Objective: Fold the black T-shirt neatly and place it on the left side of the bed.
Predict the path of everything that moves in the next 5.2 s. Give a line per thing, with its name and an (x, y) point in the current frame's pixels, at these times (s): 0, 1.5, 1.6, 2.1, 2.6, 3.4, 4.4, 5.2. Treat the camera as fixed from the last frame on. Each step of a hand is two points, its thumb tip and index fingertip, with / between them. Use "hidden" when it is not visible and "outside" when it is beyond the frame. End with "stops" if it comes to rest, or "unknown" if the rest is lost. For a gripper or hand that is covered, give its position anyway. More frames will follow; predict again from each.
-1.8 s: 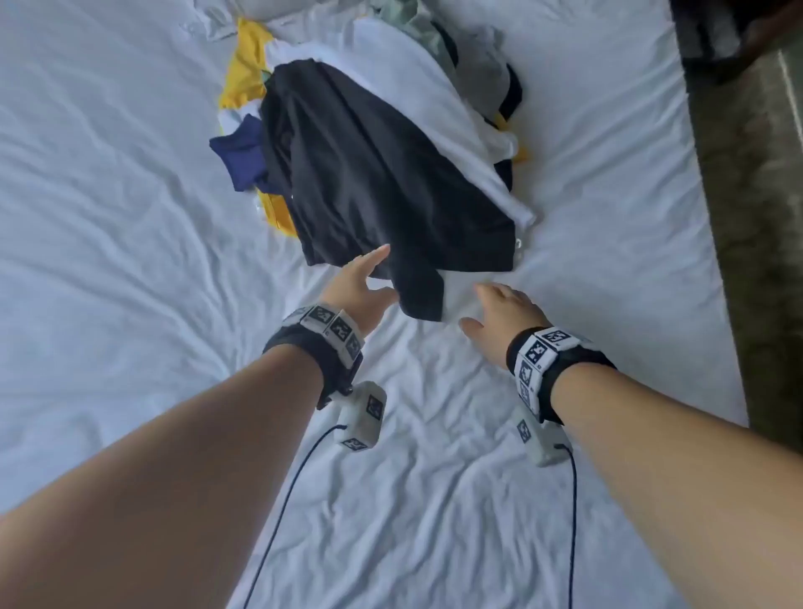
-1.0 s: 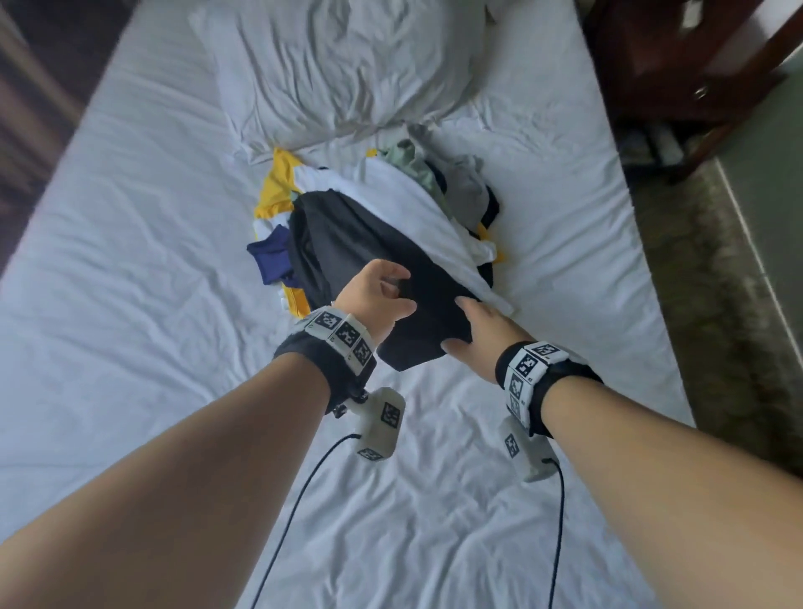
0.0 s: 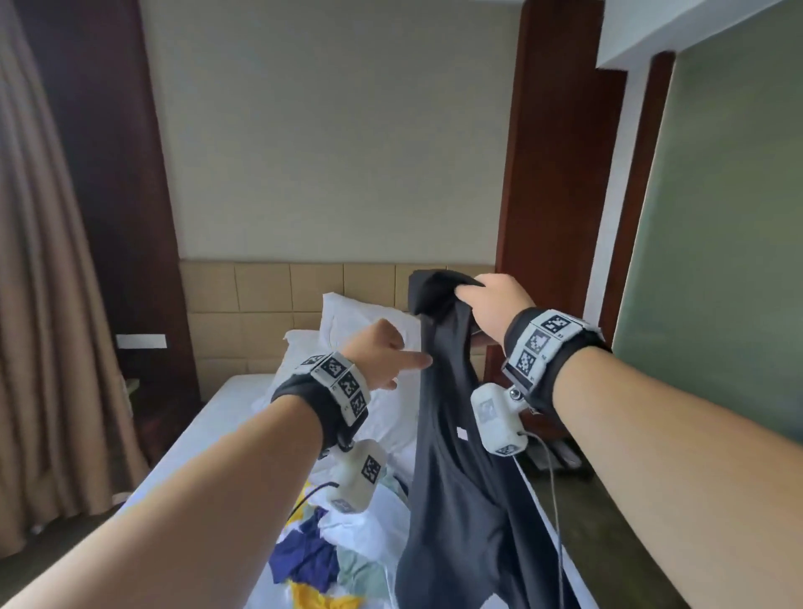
black T-shirt: (462, 471) (467, 481) (468, 487) (430, 487) (398, 604) (400, 580) outside outside
left hand: (429, 357)/(404, 347) (459, 347)/(458, 338) (455, 341)/(455, 335) (371, 337)/(375, 337) (322, 526)/(314, 524) (342, 516)/(323, 494) outside outside
right hand: (461, 297)/(466, 311) (466, 331)/(467, 340) (468, 337)/(469, 333) (509, 420)/(516, 420) (480, 523)/(490, 522) (460, 505)/(460, 493) outside outside

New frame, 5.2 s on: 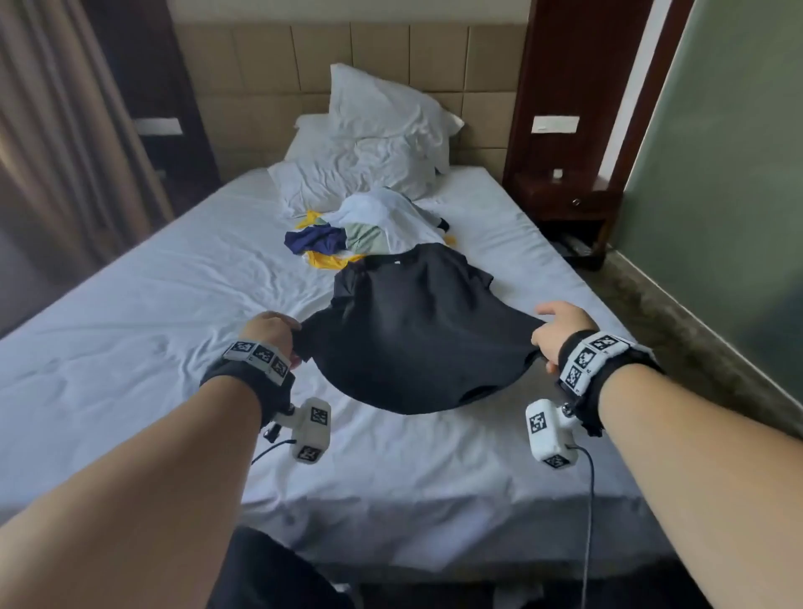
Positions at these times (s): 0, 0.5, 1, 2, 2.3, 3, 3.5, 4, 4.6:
black T-shirt: (418, 329) (414, 368) (409, 414) (441, 362) (454, 365) (449, 357) (419, 370) (393, 378) (387, 375)

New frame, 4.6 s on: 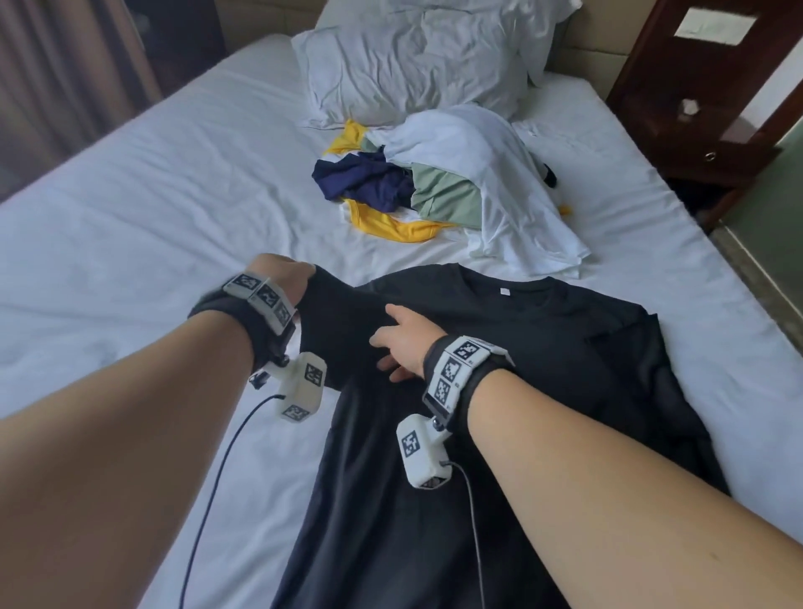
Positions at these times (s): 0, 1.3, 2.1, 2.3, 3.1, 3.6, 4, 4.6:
black T-shirt: (470, 465) (455, 454) (501, 518) (521, 541) outside outside (524, 519) (543, 509)
left hand: (316, 266)/(313, 279) (379, 306)/(369, 299) (342, 499)/(312, 493) (338, 599)/(301, 584) outside (489, 566)/(450, 518) (544, 509)/(511, 447) (631, 395)/(623, 366)
right hand: (372, 336)/(388, 305) (417, 318)/(425, 290) outside outside outside outside (700, 570)/(713, 528) (666, 471)/(674, 400)

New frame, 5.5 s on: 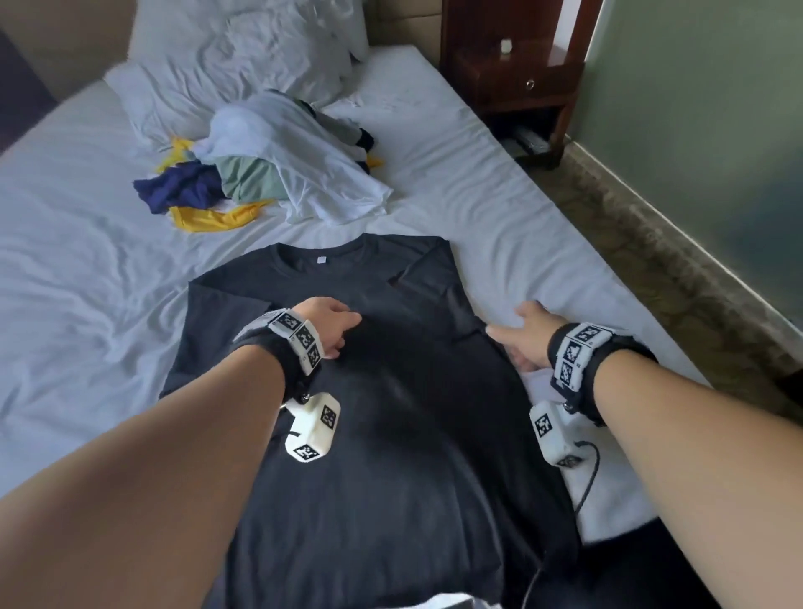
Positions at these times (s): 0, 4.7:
black T-shirt: (370, 402) (335, 345)
left hand: (358, 315)/(353, 314) (168, 280)/(166, 271)
right hand: (481, 333)/(511, 322) (445, 242)/(440, 232)

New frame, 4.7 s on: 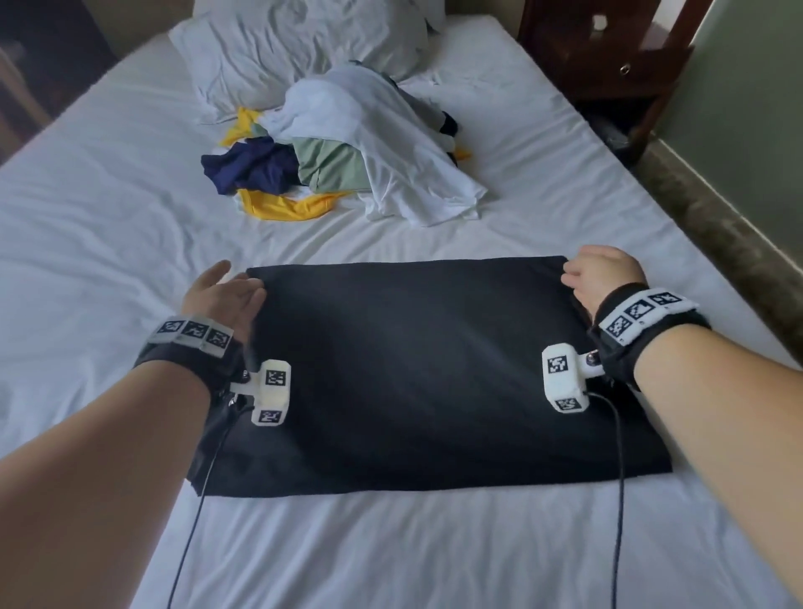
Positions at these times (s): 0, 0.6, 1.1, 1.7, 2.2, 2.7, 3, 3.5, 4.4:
black T-shirt: (420, 370) (416, 379) (423, 389) (422, 394) (423, 392) (418, 383) (417, 380) (415, 379) (480, 483)
left hand: (246, 281)/(242, 269) (210, 448)/(195, 456) (214, 436)/(205, 462) (218, 464)/(202, 480) (218, 479)/(177, 496) (280, 498)/(287, 404) (249, 459)/(289, 397) (243, 449)/(266, 414) outside
right hand: (566, 267)/(560, 254) (642, 413)/(656, 420) (633, 422)/(643, 433) (641, 440)/(659, 450) (641, 445)/(674, 464) (574, 470)/(563, 410) (584, 478)/(559, 395) (591, 451)/(557, 393) outside

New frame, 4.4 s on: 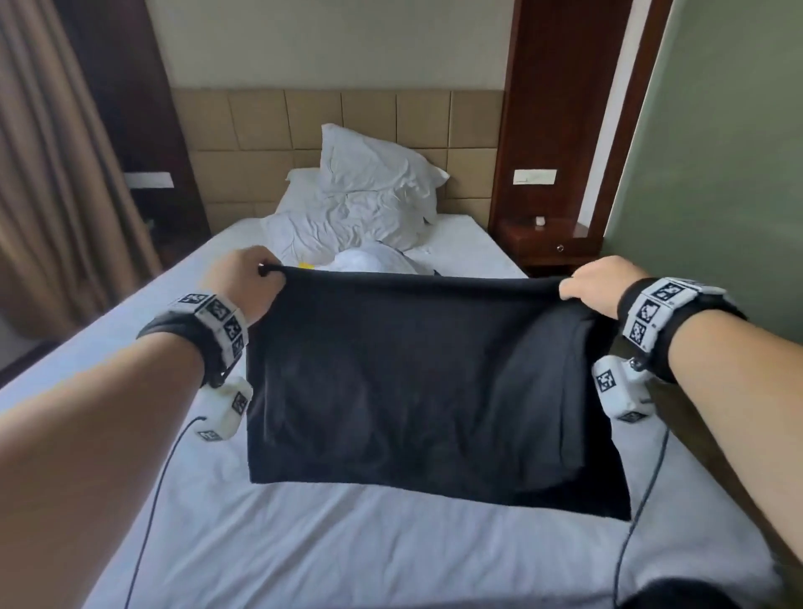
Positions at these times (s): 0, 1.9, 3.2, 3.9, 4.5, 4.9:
black T-shirt: (429, 383) (417, 463) (346, 467) (353, 470) (349, 459) (284, 423)
left hand: (275, 276)/(283, 274) (427, 372)/(430, 405) (306, 413)/(306, 407) (309, 401)/(306, 391) (318, 424)/(317, 416) (275, 359)/(286, 360)
right hand: (553, 292)/(577, 307) (514, 432)/(525, 436) (398, 415)/(406, 406) (385, 415)/(410, 393) (360, 421)/(373, 380) (329, 382)/(329, 358)

